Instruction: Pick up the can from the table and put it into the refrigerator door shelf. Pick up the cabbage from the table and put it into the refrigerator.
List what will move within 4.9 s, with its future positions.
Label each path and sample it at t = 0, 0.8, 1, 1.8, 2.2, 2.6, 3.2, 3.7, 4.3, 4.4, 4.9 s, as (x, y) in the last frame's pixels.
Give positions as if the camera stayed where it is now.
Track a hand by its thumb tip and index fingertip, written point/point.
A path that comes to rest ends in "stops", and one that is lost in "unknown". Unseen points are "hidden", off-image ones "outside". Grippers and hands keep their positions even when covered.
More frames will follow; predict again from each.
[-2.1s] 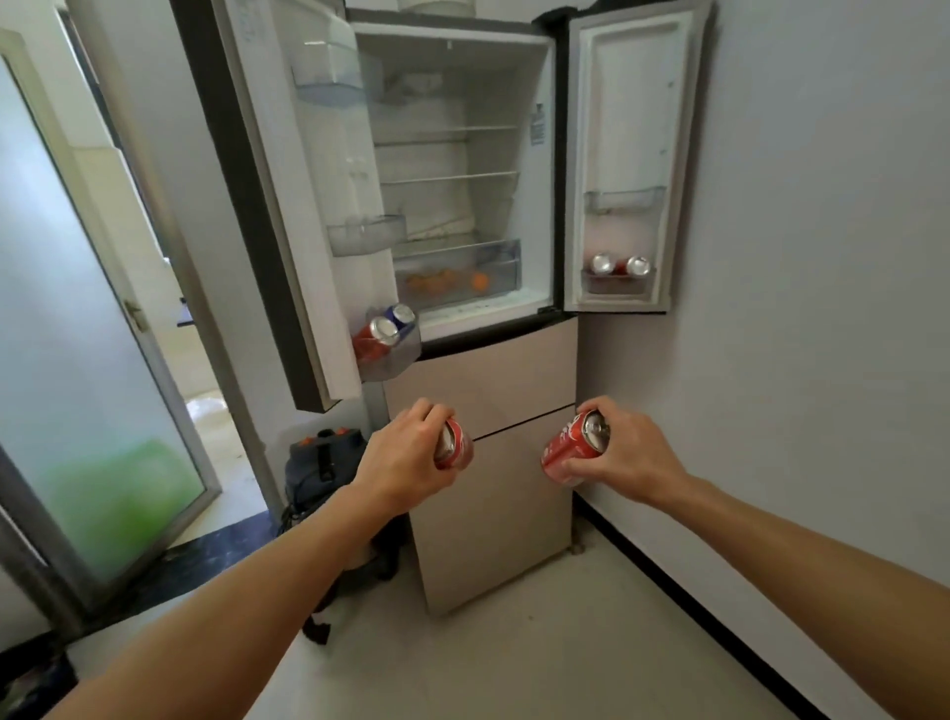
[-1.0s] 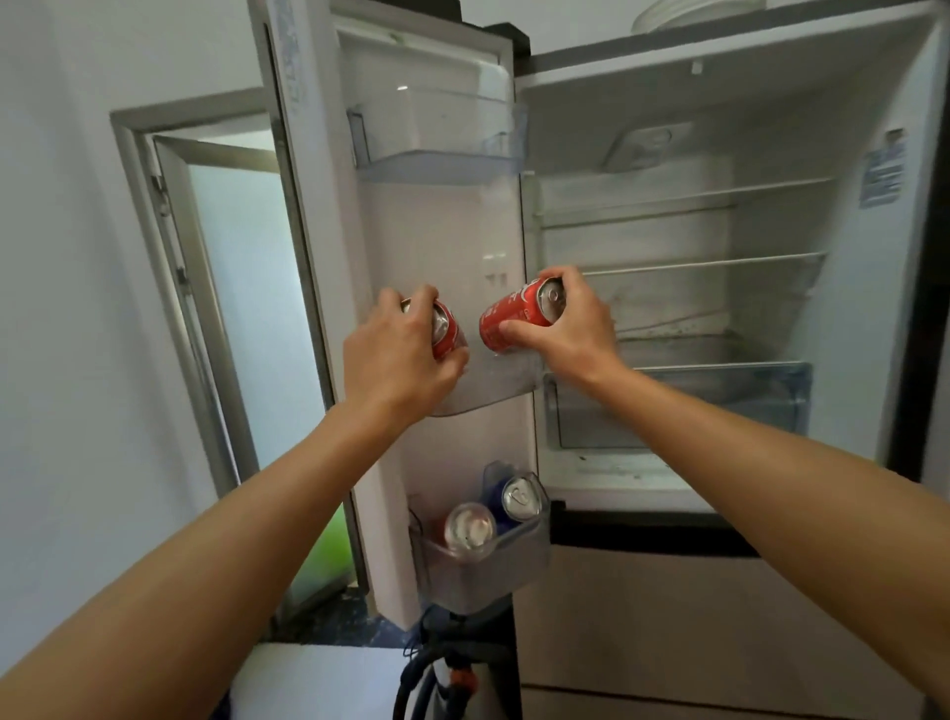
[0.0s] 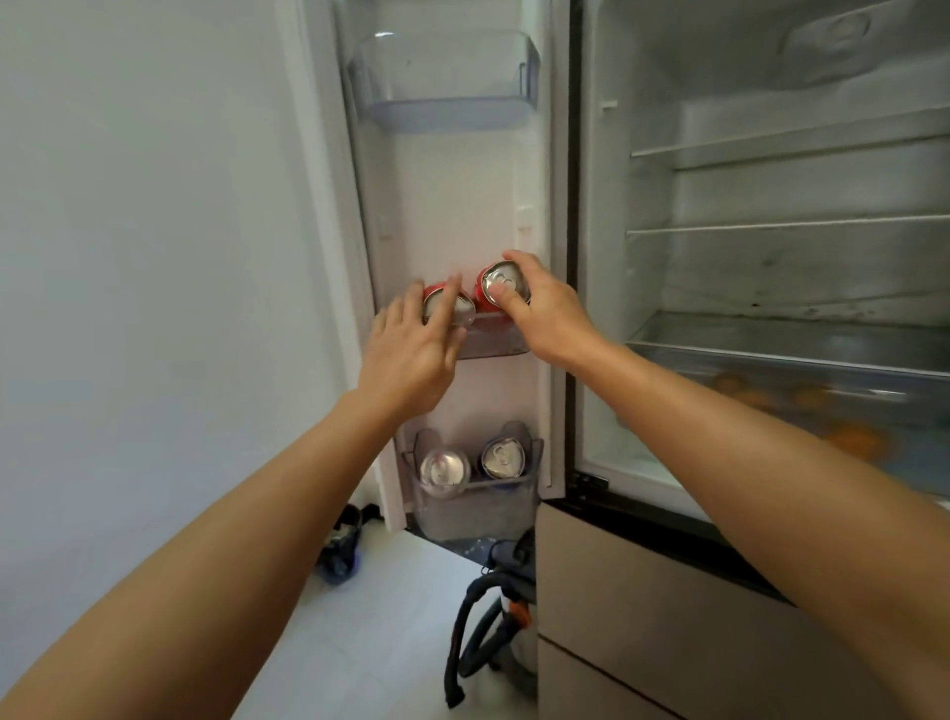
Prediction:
red soda can: (445, 304) (424, 321) stops
red soda can: (499, 286) (473, 295) stops
left hand: (461, 323)/(451, 273) (77, 597)/(90, 589) outside unknown
right hand: (493, 280)/(505, 250) (186, 508)/(192, 476) outside outside unknown

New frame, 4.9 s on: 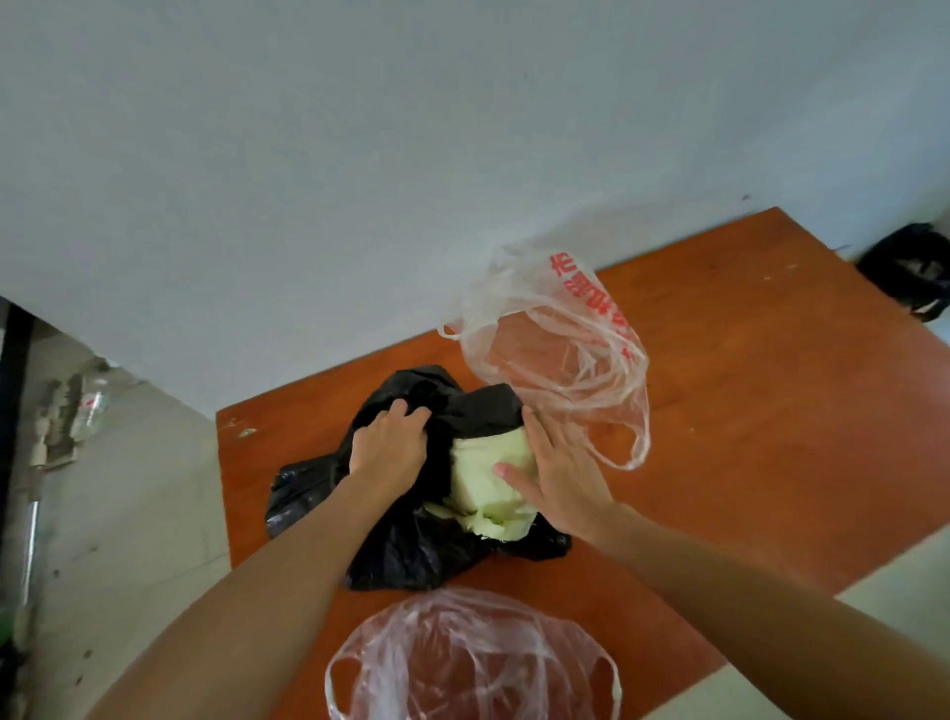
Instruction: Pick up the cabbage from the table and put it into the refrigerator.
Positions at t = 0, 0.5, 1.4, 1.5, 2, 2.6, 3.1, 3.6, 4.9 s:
pale green cabbage: (491, 481) (560, 521) (585, 574) (581, 577) (596, 617) outside outside hidden hidden
black plastic bag: (408, 497) (419, 498) (424, 470) stops
left hand: (420, 421)/(425, 398) (464, 439)/(454, 392) (575, 510)/(548, 524) (567, 520)/(542, 513) (601, 569)/(579, 518) outside unknown
right hand: (500, 465)/(525, 406) (610, 549)/(597, 475) (631, 540)/(622, 527) (632, 552)/(626, 534) (649, 592)/(651, 569) outside unknown

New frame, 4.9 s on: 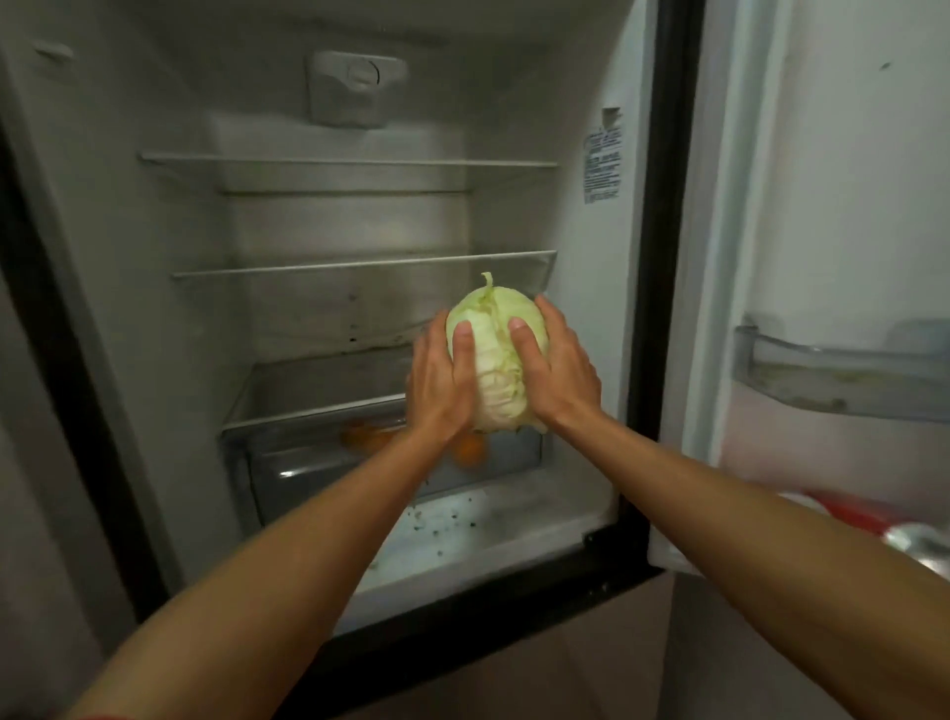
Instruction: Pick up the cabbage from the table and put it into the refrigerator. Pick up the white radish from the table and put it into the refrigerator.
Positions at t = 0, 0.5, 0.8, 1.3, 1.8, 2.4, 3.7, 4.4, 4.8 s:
pale green cabbage: (497, 356) (454, 317) (444, 308) (448, 307) (453, 310) (471, 318) hidden hidden hidden
left hand: (464, 322)/(459, 311) (427, 281)/(422, 291) (428, 273)/(425, 284) (435, 273)/(432, 287) (433, 283)/(414, 281) (380, 388)/(369, 391) unknown
right hand: (517, 318)/(538, 295) (464, 277)/(472, 282) (458, 277)/(465, 288) (451, 288)/(464, 284) (468, 307)/(490, 302) (438, 386)/(439, 369) unknown

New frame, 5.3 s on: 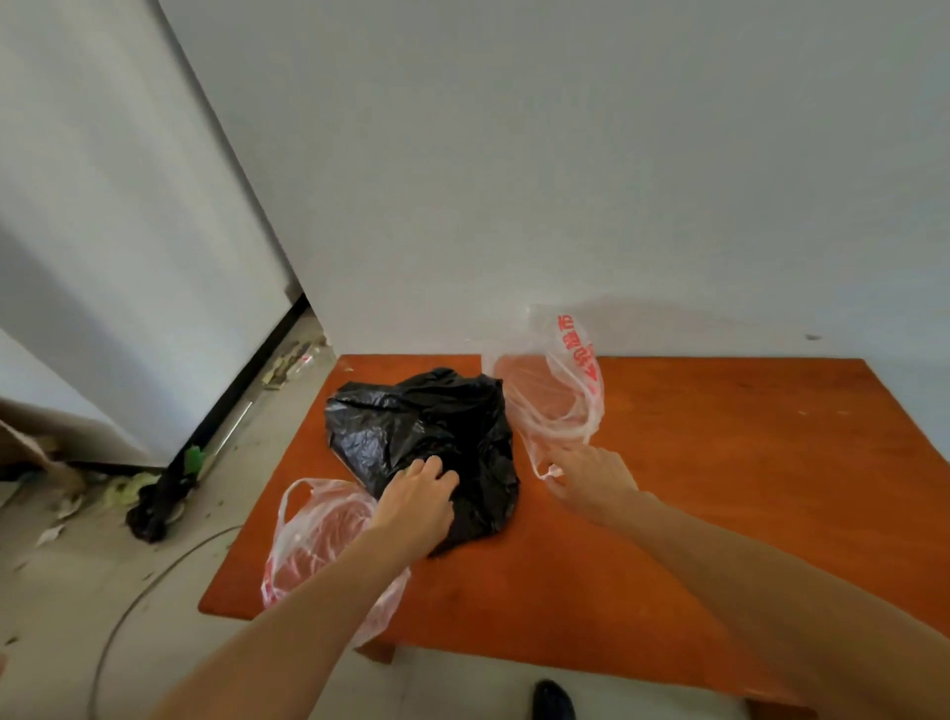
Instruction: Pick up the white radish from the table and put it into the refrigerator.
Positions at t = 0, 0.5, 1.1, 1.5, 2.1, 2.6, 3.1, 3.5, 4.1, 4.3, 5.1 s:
long white radish: (402, 459) (402, 459) (402, 459) (402, 459) (409, 435) (403, 413) (413, 426) (415, 430) (412, 418) (429, 390) outside
black plastic bag: (430, 445) (427, 442) (418, 416) (413, 424) (419, 455) (431, 456) (439, 456) (436, 468) (419, 448) (405, 437) (442, 479)
left hand: (453, 496)/(456, 474) (395, 449)/(408, 424) (338, 433)/(360, 394) (346, 426)/(368, 393) (329, 418)/(344, 407) (352, 447)/(369, 432) (390, 427)/(411, 385) (396, 430)/(410, 391) (346, 416)/(357, 405) (361, 392)/(369, 383) outside
right hand: (551, 470)/(544, 461) (464, 420)/(466, 412) (430, 395)/(423, 362) (408, 394)/(417, 388) (411, 454)/(435, 431) (399, 436)/(424, 413) (484, 411)/(497, 388) (482, 434)/(492, 433) (396, 433)/(418, 401) (412, 406)/(434, 370) outside

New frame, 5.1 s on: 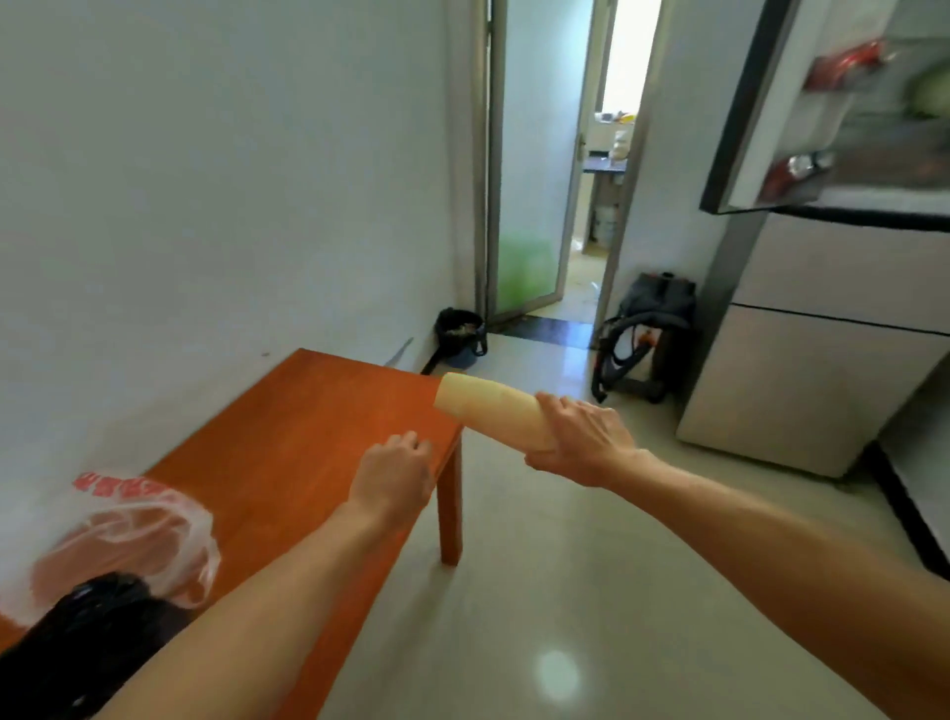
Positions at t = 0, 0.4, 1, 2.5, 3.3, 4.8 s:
long white radish: (512, 416) (748, 350) (925, 268) (905, 91) (843, 105) (885, 83)
left hand: (425, 470)/(422, 465) (647, 370)/(644, 366) (827, 284)/(822, 284) (855, 116)/(832, 121) (845, 127)/(825, 128) (766, 202)/(758, 205)
right hand: (523, 455)/(535, 397) (751, 386)/(775, 342) (918, 300)/outside (892, 86)/(901, 86) (842, 93)/(849, 92) (799, 143)/(796, 135)

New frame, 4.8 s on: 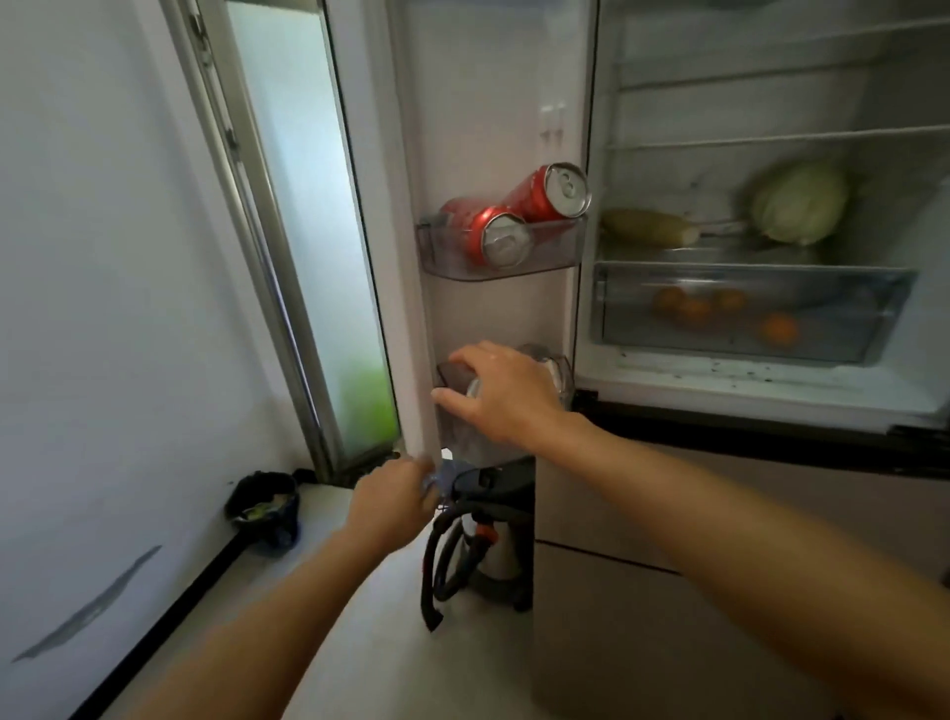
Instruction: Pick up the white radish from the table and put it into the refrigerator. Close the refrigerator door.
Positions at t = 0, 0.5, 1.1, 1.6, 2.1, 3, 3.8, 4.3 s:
left refrigerator door with torn papers: (475, 193) (440, 190) (593, 193) (666, 183) (668, 165) (646, 187) (795, 292) (795, 292)
left hand: (439, 478)/(433, 476) (356, 412)/(356, 401) (496, 378)/(512, 359) (634, 348)/(623, 328) (653, 329)/(659, 285) (746, 374)/(769, 355) outside outside
right hand: (433, 389)/(451, 356) (405, 357)/(440, 354) (620, 392)/(638, 387) (771, 342)/(818, 301) (722, 335)/(731, 285) (839, 345)/(865, 306) outside outside

